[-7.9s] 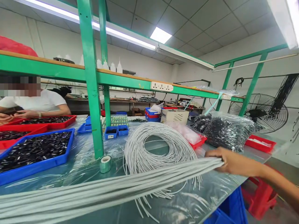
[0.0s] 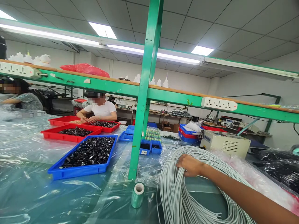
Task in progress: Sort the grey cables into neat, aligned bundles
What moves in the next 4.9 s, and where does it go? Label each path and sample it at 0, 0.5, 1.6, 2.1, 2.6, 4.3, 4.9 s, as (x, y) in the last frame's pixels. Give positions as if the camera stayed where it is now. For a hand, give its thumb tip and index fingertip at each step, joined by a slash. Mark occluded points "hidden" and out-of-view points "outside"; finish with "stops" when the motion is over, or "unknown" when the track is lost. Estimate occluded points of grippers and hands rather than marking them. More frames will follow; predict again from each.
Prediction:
grey cable bundle: (182, 169) (195, 134) (229, 113) (206, 203) (129, 194) outside outside
right hand: (184, 171)/(181, 169) (199, 136)/(195, 133) (264, 108)/(264, 112) (249, 166)/(249, 166) (170, 207)/(162, 198) (128, 215)/outside (95, 205)/(105, 201)

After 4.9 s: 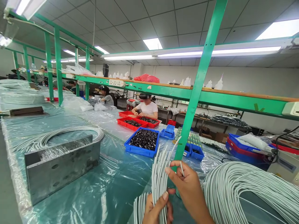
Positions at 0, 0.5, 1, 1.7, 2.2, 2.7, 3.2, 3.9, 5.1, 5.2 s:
left hand: (166, 191)/(171, 193) (169, 190)/(172, 187) (170, 191)/(172, 185) (167, 188)/(169, 186) (168, 189)/(172, 193) (165, 189)/(167, 186) (167, 187)/(166, 182) (165, 186)/(168, 186) stops
right hand: (168, 167)/(169, 168) (203, 151)/(197, 162) (193, 139)/(187, 147) (181, 153)/(179, 164) (173, 159)/(171, 164) (175, 164)/(177, 171) (186, 154)/(185, 167) (178, 163)/(178, 172) (170, 161)/(170, 169) (180, 156)/(180, 170)

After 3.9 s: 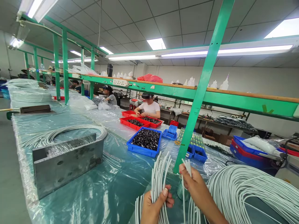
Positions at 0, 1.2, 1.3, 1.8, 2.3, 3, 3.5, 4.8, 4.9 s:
grey cable bundle: (161, 190) (163, 190) (163, 189) (167, 189) (170, 190) (174, 191) (174, 190) (176, 192) (177, 192)
left hand: (167, 187)/(170, 187) (168, 188)/(171, 190) (167, 187)/(170, 189) (166, 188)/(171, 192) (167, 188)/(173, 190) (166, 187)/(165, 196) (162, 183)/(164, 185) (164, 185)/(164, 188) (164, 185)/(164, 188)
right hand: (180, 164)/(180, 174) (172, 161)/(173, 170) (183, 157)/(182, 172) (169, 162)/(169, 167) (171, 161)/(171, 164) (175, 162)/(178, 169) (184, 154)/(185, 170) (180, 156)/(185, 173) (177, 157)/(184, 174)

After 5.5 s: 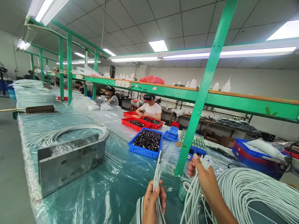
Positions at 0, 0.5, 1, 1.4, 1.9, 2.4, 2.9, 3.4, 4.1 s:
grey cable bundle: (186, 193) (188, 193) (185, 193) (186, 193) (190, 193) (180, 196) (183, 196) (186, 193) (184, 198)
left hand: (159, 184)/(162, 182) (164, 187)/(165, 182) (166, 189)/(167, 188) (169, 190)/(168, 190) (162, 185)/(164, 182) (161, 184)/(164, 182) (163, 187)/(164, 179) (166, 188)/(166, 179) (167, 188)/(168, 188)
right hand: (192, 153)/(193, 166) (184, 156)/(183, 169) (176, 157)/(170, 161) (177, 157)/(170, 160) (181, 154)/(189, 176) (163, 171)/(165, 180) (167, 165)/(166, 168) (181, 157)/(182, 170) (165, 176)/(170, 179)

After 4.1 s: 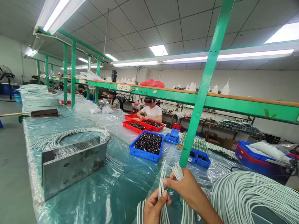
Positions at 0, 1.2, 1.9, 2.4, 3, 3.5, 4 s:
grey cable bundle: (185, 202) (183, 198) (183, 199) (189, 197) (214, 200) (215, 202) (204, 203)
left hand: (167, 190)/(169, 191) (165, 191)/(167, 186) (167, 189)/(166, 188) (169, 189)/(165, 181) (186, 169)/(181, 164) (190, 174)/(185, 165) (190, 173)/(186, 165)
right hand: (165, 179)/(171, 182) (175, 166)/(177, 180) (165, 174)/(167, 178) (179, 163)/(184, 176) (192, 179)/(194, 178) (203, 184)/(202, 189) (191, 184)/(194, 193)

